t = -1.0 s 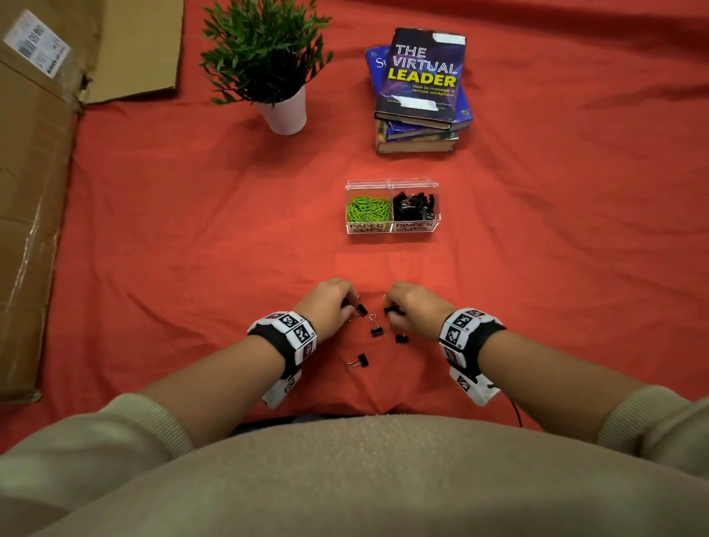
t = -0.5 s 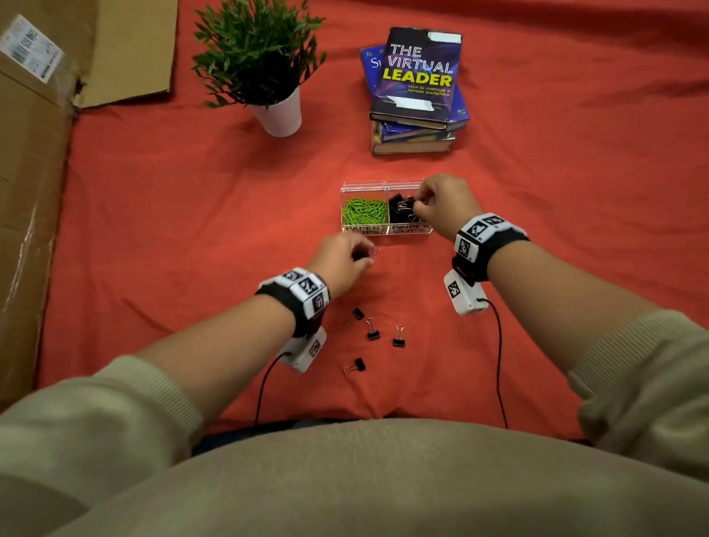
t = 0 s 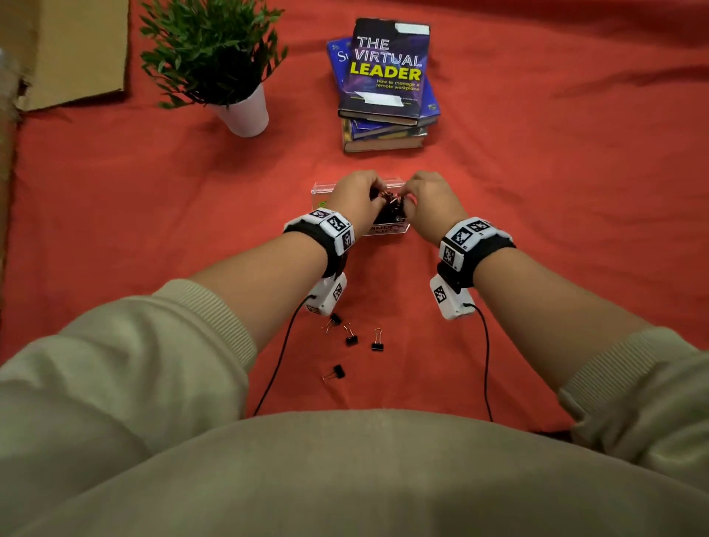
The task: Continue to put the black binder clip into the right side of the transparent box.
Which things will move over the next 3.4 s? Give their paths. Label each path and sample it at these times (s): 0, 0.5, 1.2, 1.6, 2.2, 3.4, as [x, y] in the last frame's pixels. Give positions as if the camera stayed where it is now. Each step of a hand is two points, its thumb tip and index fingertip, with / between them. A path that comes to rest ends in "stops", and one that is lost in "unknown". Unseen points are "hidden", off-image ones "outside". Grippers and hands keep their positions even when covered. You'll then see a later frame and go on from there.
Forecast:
black binder clip: [351, 339] [351, 339] [351, 339] [348, 341] [363, 315] [387, 203]
left hand: [380, 198]/[384, 190] [366, 217]/[375, 208] [332, 330]/[332, 318] [334, 376]/[352, 373] [329, 366]/[335, 360] [365, 206]/[374, 208]
right hand: [411, 200]/[404, 197] [403, 208]/[392, 204] [368, 344]/[365, 343] [353, 349]/[342, 336] [368, 322]/[361, 315] [390, 212]/[394, 213]

